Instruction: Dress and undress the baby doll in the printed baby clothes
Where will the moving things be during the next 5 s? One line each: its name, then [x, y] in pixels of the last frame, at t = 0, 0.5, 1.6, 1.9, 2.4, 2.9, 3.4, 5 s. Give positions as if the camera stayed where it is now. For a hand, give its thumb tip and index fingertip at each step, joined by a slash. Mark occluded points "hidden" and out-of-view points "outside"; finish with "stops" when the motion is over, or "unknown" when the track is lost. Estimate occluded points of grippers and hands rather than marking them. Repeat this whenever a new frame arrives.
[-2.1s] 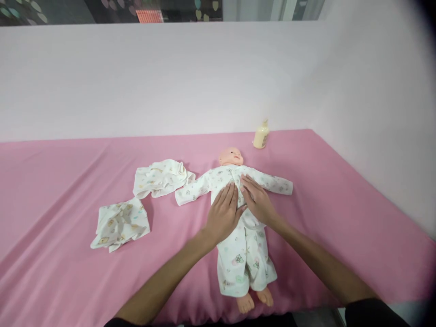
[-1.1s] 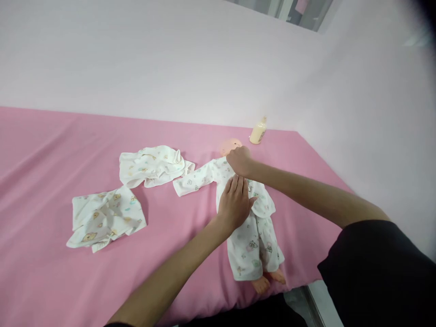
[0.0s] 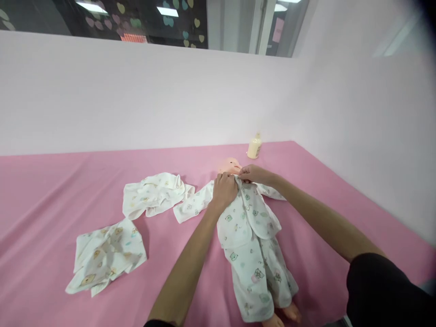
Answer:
green-printed baby shirt: [244, 208] [244, 206] [251, 209] [251, 208] [251, 208] [253, 208] [253, 209] [253, 204]
left hand: [233, 181]/[235, 182] [232, 179]/[235, 180] [238, 188]/[239, 188] [241, 189]/[242, 189] [243, 189]/[242, 194] [239, 189]/[235, 192] [243, 202]/[244, 204] [225, 196]/[224, 196]
right hand: [239, 179]/[242, 181] [238, 178]/[243, 182] [251, 191]/[253, 194] [251, 190]/[251, 195] [251, 189]/[253, 191] [256, 186]/[258, 183] [254, 204]/[262, 206] [268, 184]/[274, 186]

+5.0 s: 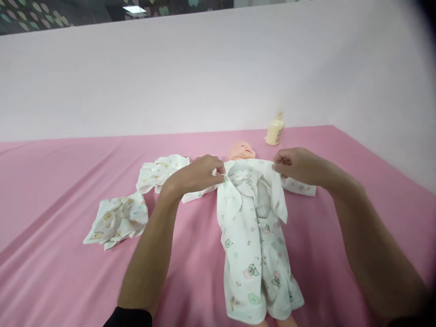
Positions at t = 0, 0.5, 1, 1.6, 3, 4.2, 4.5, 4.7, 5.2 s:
green-printed baby shirt: [251, 191] [249, 184] [249, 186] [240, 187] [219, 193] [214, 191] stops
left hand: [221, 178]/[222, 179] [194, 176]/[193, 176] [216, 171]/[214, 160] [216, 166]/[213, 168] [207, 169]/[203, 173] [204, 165]/[202, 168] [205, 164]/[201, 168] [203, 165]/[200, 169] [202, 174]/[201, 175]
right hand: [278, 170]/[287, 173] [315, 167]/[320, 170] [285, 165]/[287, 163] [241, 165]/[239, 163] [227, 179]/[220, 169] [224, 173]/[224, 163] [216, 174]/[213, 170] [218, 172]/[214, 168] [224, 170]/[222, 165]

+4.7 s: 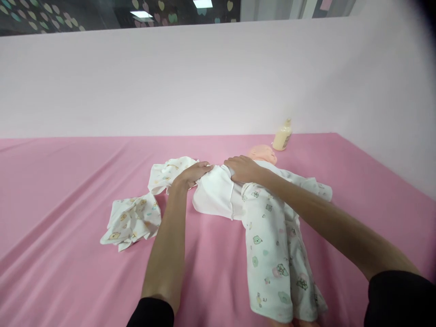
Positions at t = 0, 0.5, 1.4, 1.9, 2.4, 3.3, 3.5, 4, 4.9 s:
baby doll: [266, 186] [270, 186] [278, 186] [269, 189] [267, 185] [262, 181] stops
green-printed baby shirt: [228, 193] [228, 195] [231, 197] [234, 197] [240, 198] [302, 190] [304, 185] [311, 177] [315, 175]
left hand: [218, 168]/[213, 171] [216, 176]/[213, 177] [215, 177]/[212, 177] [217, 161]/[220, 166] [222, 166]/[217, 171] [291, 181]/[288, 172] [292, 180]/[287, 170] [292, 176]/[286, 176] [299, 174]/[297, 166]
right hand: [232, 175]/[227, 171] [237, 173]/[235, 168] [246, 164]/[244, 160] [233, 172]/[229, 165] [265, 172]/[263, 168] [331, 191]/[346, 190] [339, 175]/[345, 178] [358, 150]/[358, 152] [381, 145]/[382, 149]

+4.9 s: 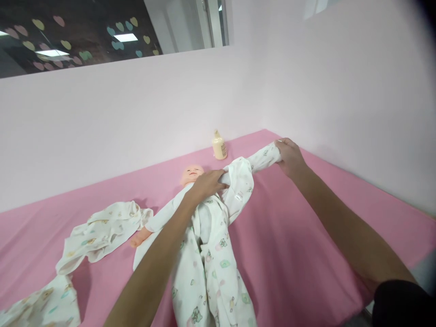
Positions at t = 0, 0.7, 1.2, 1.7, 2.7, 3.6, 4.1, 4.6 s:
green-printed baby shirt: [239, 183] [237, 188] [240, 190] [242, 188] [247, 190] [239, 189] stops
left hand: [227, 186]/[227, 177] [219, 185]/[224, 182] [227, 186]/[230, 184] [231, 183]/[225, 182] [236, 186]/[229, 185] [215, 193]/[218, 187] [185, 211]/[195, 220] [188, 205]/[197, 211]
right hand: [274, 142]/[277, 144] [240, 171]/[256, 174] [243, 164]/[253, 173] [256, 154]/[271, 164] [258, 161]/[269, 169] [235, 192]/[239, 198] [221, 189]/[217, 198] unknown

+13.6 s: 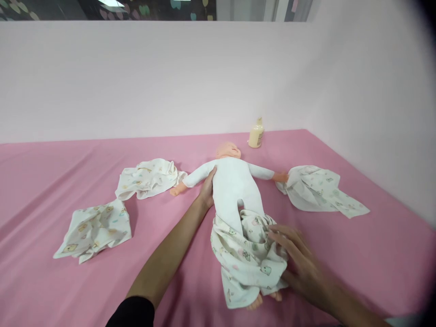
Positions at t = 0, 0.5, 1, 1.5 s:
right hand: [276, 260]/[270, 237] [266, 250]/[267, 217] [265, 260]/[259, 220] [269, 257]/[260, 222]

